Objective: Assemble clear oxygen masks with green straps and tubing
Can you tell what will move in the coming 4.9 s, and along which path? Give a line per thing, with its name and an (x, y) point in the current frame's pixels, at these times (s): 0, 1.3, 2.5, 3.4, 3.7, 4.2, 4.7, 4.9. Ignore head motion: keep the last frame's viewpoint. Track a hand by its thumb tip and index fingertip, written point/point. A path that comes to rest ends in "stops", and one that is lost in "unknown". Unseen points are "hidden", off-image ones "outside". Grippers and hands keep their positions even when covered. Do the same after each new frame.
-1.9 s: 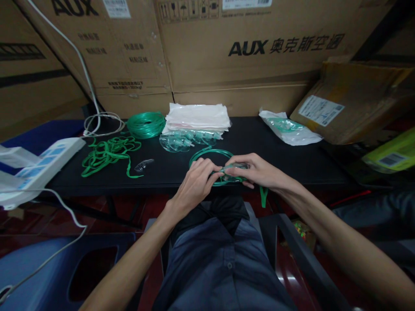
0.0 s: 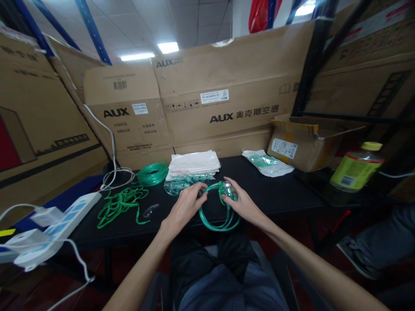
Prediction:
oxygen mask with coiled green tubing: (220, 204) (229, 191) (282, 195) (264, 208) (262, 213) (245, 219) (245, 210) (246, 209)
white and clear packaging pouch: (194, 162) (196, 160) (207, 181) (203, 183) (203, 183) (207, 183) (201, 186) (202, 186)
left hand: (205, 194)/(208, 190) (211, 166)/(209, 161) (199, 198)/(205, 195) (216, 214)/(217, 211) (212, 213)/(216, 207) (210, 200)/(210, 200) (216, 197)/(218, 193) (216, 196)/(219, 195)
right hand: (222, 197)/(221, 178) (234, 181)/(233, 175) (299, 187)/(292, 180) (280, 198)/(274, 188) (279, 202)/(272, 190) (263, 208)/(255, 195) (253, 200)/(254, 190) (254, 200)/(256, 189)

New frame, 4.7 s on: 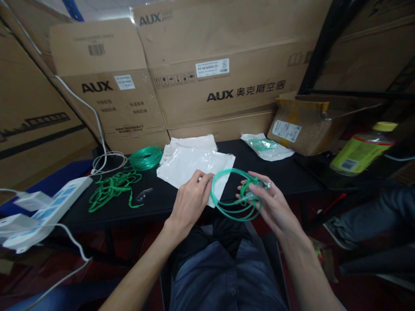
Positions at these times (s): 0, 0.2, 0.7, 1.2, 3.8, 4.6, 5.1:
oxygen mask with coiled green tubing: (241, 194) (242, 193) (235, 185) (221, 179) (262, 145) stops
white and clear packaging pouch: (196, 170) (196, 170) (195, 171) (200, 171) (266, 143) stops
left hand: (211, 182)/(214, 177) (211, 181)/(214, 179) (223, 186)/(225, 182) (223, 177)/(224, 174) (234, 199)/(238, 199) (238, 204)/(242, 206) unknown
right hand: (251, 185)/(251, 174) (251, 184)/(254, 173) (239, 182)/(248, 169) (232, 188)/(238, 168) (288, 142)/(286, 145) (250, 164)/(248, 143) outside

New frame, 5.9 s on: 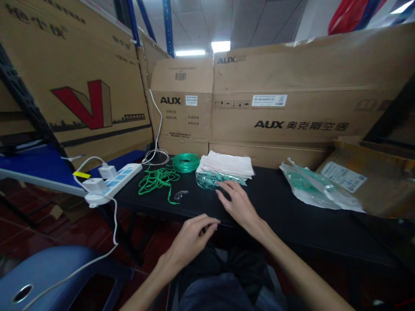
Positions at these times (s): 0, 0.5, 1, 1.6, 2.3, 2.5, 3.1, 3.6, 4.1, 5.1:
clear green oxygen mask: (207, 181) (206, 180) (208, 181) (212, 179) (228, 191) (229, 191) (229, 192) (228, 193) (237, 196) (239, 198)
small metal nose clip: hidden hidden hidden hidden hidden hidden hidden (190, 187) (220, 184) (225, 191)
left hand: (215, 224)/(221, 223) (199, 181)/(203, 173) (200, 183)/(202, 176) (198, 183)/(205, 175) (189, 191)/(190, 188) (190, 190)/(190, 192) (192, 190)/(191, 192) (191, 187)/(190, 188) (223, 186)/(220, 183) (226, 191)/(225, 187)
right hand: (219, 192)/(215, 185) (213, 185)/(210, 177) (211, 186)/(210, 177) (216, 186)/(216, 177) (229, 193)/(227, 190) (229, 193)/(226, 190) (231, 193)/(227, 191) (230, 194)/(226, 192) (237, 196)/(235, 194) (238, 198)/(238, 196)

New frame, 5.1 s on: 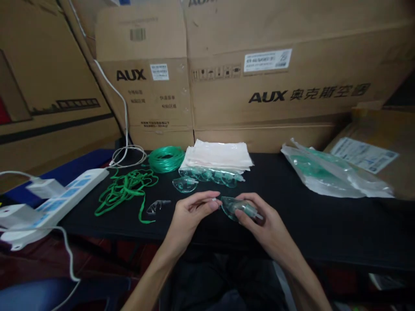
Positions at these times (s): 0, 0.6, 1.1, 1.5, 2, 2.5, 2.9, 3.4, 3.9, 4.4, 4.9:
clear green oxygen mask: (237, 208) (238, 217) (239, 217) (239, 217) (238, 216) (238, 215) (240, 217) (234, 217) (227, 203) stops
small metal nose clip: (216, 200) (225, 212) (224, 212) (224, 212) (226, 211) (226, 210) (225, 204) (229, 206) stops
left hand: (217, 202)/(216, 194) (226, 207)/(228, 204) (227, 207)/(226, 202) (227, 208)/(228, 205) (228, 209)/(229, 205) (232, 219)/(231, 205) (228, 210)/(229, 202) (226, 206)/(222, 201) (222, 202)/(225, 195) (223, 202)/(226, 196) (224, 204)/(227, 201)
right hand: (235, 209)/(234, 203) (236, 216)/(231, 212) (239, 216)/(231, 210) (238, 216)/(231, 211) (239, 217)/(232, 209) (240, 218)/(233, 209) (236, 226)/(234, 211) (238, 220)/(235, 218) (230, 212)/(236, 203) (232, 211)/(231, 205) (232, 208)/(231, 203)

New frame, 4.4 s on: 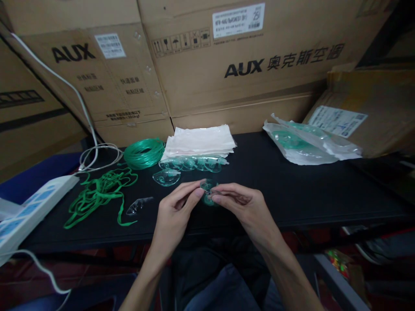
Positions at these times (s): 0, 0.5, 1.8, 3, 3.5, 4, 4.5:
clear green oxygen mask: (208, 192) (209, 193) (209, 193) (210, 194) (211, 195) (215, 206) (219, 215)
small metal nose clip: (208, 193) (209, 193) (209, 193) (210, 194) (211, 195) (215, 198) (214, 200)
left hand: (203, 190)/(207, 183) (204, 193)/(208, 189) (204, 194)/(207, 190) (204, 197)/(209, 196) (205, 196)/(209, 197) (212, 200)/(213, 191) (215, 205)/(211, 213)
right hand: (212, 199)/(212, 192) (212, 195)/(212, 189) (212, 196)/(210, 195) (215, 198)/(207, 193) (215, 198)/(206, 196) (219, 200)/(215, 203) (217, 203)/(219, 210)

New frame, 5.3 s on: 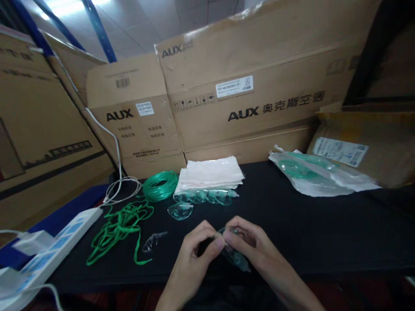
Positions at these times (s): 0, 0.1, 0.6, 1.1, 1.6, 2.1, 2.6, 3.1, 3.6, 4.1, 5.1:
clear green oxygen mask: (232, 251) (226, 233) (220, 240) (219, 238) (226, 241) (224, 240) (223, 242) (221, 244) (221, 246) (220, 247) (219, 253)
left hand: (224, 238)/(224, 252) (222, 231)/(225, 242) (214, 230)/(210, 223) (212, 233)/(217, 230) (222, 243)/(226, 230) (215, 242)/(219, 240) (216, 244)/(220, 243) (214, 241)/(220, 238) (213, 241)/(220, 239) (223, 251)/(225, 237) (104, 191)/(102, 192)
right hand: (223, 235)/(227, 237) (225, 227)/(227, 220) (224, 234)/(217, 229) (221, 245)/(216, 232) (230, 236)/(225, 231) (230, 243)/(234, 251) (230, 243)/(222, 238) (228, 246)/(220, 244) (228, 246)/(220, 246) (229, 241)/(222, 240) (226, 239)/(218, 242)

